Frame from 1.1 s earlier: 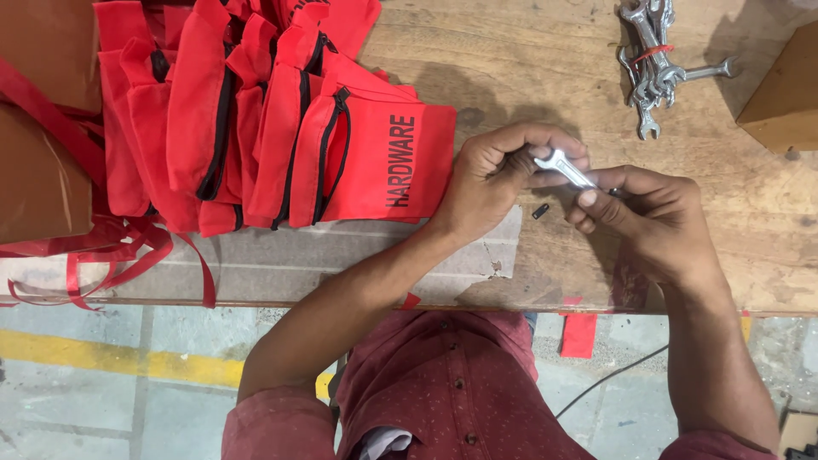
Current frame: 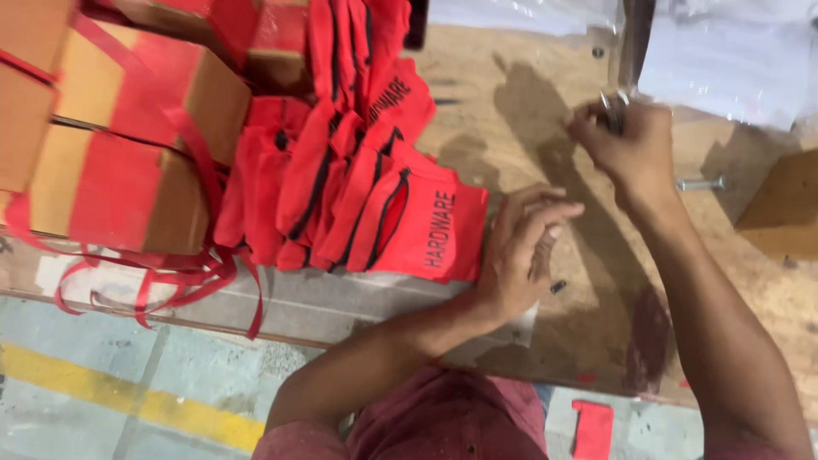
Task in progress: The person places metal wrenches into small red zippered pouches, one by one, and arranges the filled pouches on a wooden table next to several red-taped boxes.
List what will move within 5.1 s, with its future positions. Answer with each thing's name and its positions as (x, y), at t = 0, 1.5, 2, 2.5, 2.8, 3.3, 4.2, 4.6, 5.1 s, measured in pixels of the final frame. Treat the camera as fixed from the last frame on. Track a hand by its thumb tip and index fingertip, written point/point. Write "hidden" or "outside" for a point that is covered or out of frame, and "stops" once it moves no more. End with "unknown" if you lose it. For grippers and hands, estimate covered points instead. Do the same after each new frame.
silver open-ended wrench: (615, 115) outside outside (588, 2) (599, 122) (654, 122) (782, 111) outside outside
red zippered HARDWARE pouch: hidden outside outside outside (515, 92) (684, 89) (684, 66) (665, 116) (683, 133)
left hand: (549, 225)/(574, 202) (559, 231)/(579, 217) (562, 231)/(578, 211) (534, 203)/(527, 167) (542, 180)/(502, 120) (629, 87)/(646, 56) (621, 75)/outside (609, 113)/(649, 67) (605, 174)/(639, 138)
right hand: (570, 118)/(573, 122) outside outside (544, 15)/(551, 9) (568, 130)/(560, 114) (645, 117)/(659, 79) (748, 82)/(745, 88) (766, 101)/(750, 110) outside

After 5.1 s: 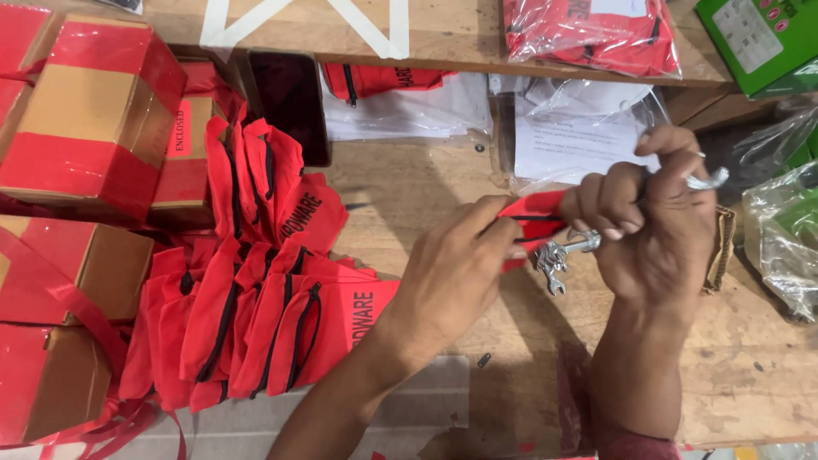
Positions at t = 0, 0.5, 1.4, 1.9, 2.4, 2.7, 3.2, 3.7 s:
silver open-ended wrench: (658, 201) (622, 218) (662, 224) (628, 244) (594, 260) hidden hidden hidden
red zippered HARDWARE pouch: (534, 224) (529, 258) (547, 228) (561, 266) (532, 313) (557, 250) (542, 240) (611, 232)
left hand: (491, 258)/(507, 227) (515, 263)/(516, 237) (513, 264)/(522, 240) (519, 292)/(543, 270) (522, 283)/(555, 266) (516, 261)/(541, 243) (534, 251)/(519, 187) (527, 253)/(570, 199)
right hand: (704, 163)/(636, 176) (614, 183)/(603, 110) (729, 219)/(681, 143) (631, 246)/(578, 193) (590, 293)/(518, 213) (552, 301)/(587, 139) (582, 239)/(585, 213) (639, 222)/(713, 160)

